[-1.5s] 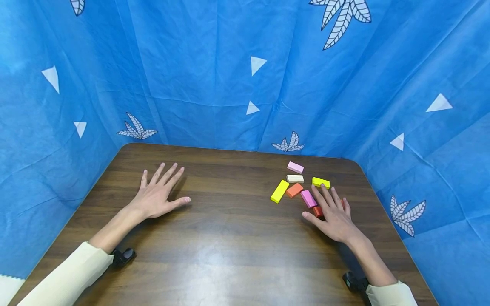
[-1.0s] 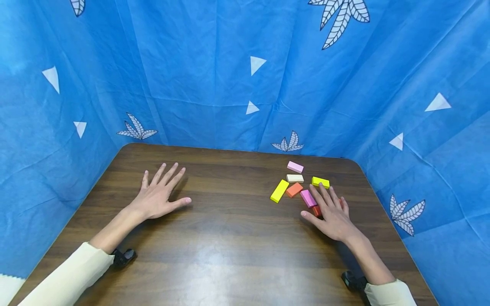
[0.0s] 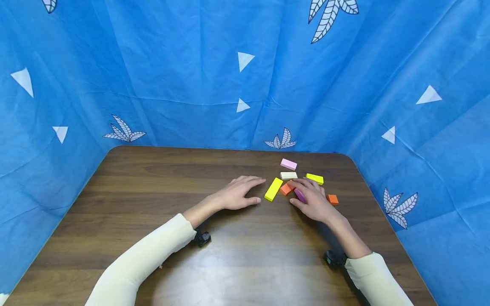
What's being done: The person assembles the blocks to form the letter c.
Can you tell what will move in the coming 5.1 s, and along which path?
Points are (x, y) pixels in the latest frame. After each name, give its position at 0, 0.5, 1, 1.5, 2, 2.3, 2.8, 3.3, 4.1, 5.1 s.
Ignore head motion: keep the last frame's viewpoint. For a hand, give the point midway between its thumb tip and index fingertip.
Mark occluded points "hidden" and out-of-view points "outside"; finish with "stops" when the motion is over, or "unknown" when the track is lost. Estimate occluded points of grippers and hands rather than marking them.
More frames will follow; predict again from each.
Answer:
long yellow block: (273, 190) (274, 189) (274, 189) (273, 188) (262, 187) (253, 186) (227, 189) (208, 192) (201, 193) (201, 194)
orange rectangular block: (287, 188) (288, 188) (288, 189) (287, 190) (286, 187) (281, 183) (270, 179) (253, 176) (234, 178) (218, 174)
left hand: (262, 191) (276, 188) (277, 192) (276, 190) (266, 189) (256, 189) (231, 191) (212, 193) (204, 194) (200, 195)
right hand: (290, 193) (289, 189) (288, 189) (288, 190) (287, 188) (283, 185) (271, 181) (254, 177) (234, 179) (217, 173)

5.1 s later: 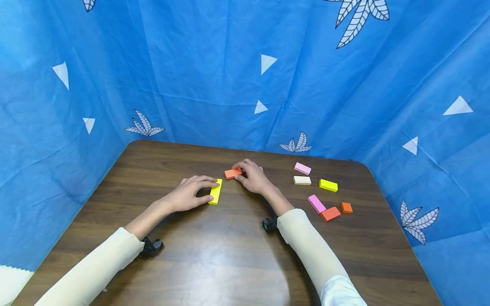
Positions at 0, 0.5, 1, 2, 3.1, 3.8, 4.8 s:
cream block: (302, 180) (302, 180) (302, 180) (302, 180) (303, 180) (301, 177) (285, 174)
right hand: (232, 173) (226, 172) (225, 173) (250, 172) (304, 180) (302, 177) (284, 173)

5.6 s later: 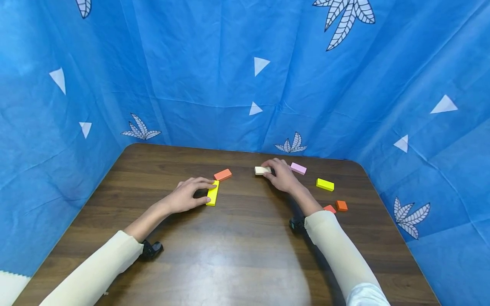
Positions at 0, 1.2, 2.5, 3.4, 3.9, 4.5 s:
cream block: (263, 171) (247, 169) (239, 170) stops
right hand: (262, 171) (246, 169) (238, 170) (237, 170) (260, 169) (299, 165)

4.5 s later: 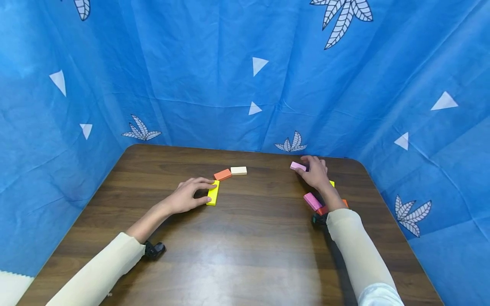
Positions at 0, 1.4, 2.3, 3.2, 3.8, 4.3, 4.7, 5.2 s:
light pink block: (299, 167) (293, 167) (282, 169) (273, 170) (265, 170) (261, 170) (258, 171) (257, 171)
right hand: (299, 165) (297, 168) (286, 170) (275, 171) (268, 171) (264, 171) (261, 172) (260, 171)

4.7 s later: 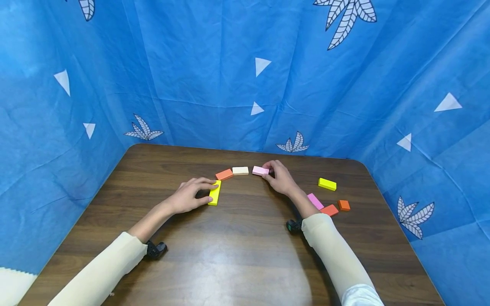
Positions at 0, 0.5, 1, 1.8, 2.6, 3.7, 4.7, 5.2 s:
bright pink block: (315, 201) (315, 201) (315, 201) (315, 201) (315, 201) (315, 202) (309, 203) (301, 203)
right hand: (263, 172) (261, 172) (260, 172) (259, 172) (290, 179) (316, 205) (311, 205) (303, 205)

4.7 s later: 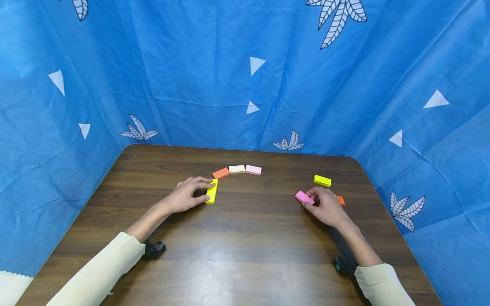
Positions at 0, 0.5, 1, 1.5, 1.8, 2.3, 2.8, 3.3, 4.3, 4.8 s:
bright pink block: (305, 198) (297, 199) (289, 200) (281, 203) (275, 205) (263, 205) (251, 207) (242, 206) (228, 207) (222, 209)
right hand: (307, 201) (299, 202) (291, 205) (282, 207) (275, 209) (264, 210) (251, 210) (242, 209) (227, 210) (221, 213)

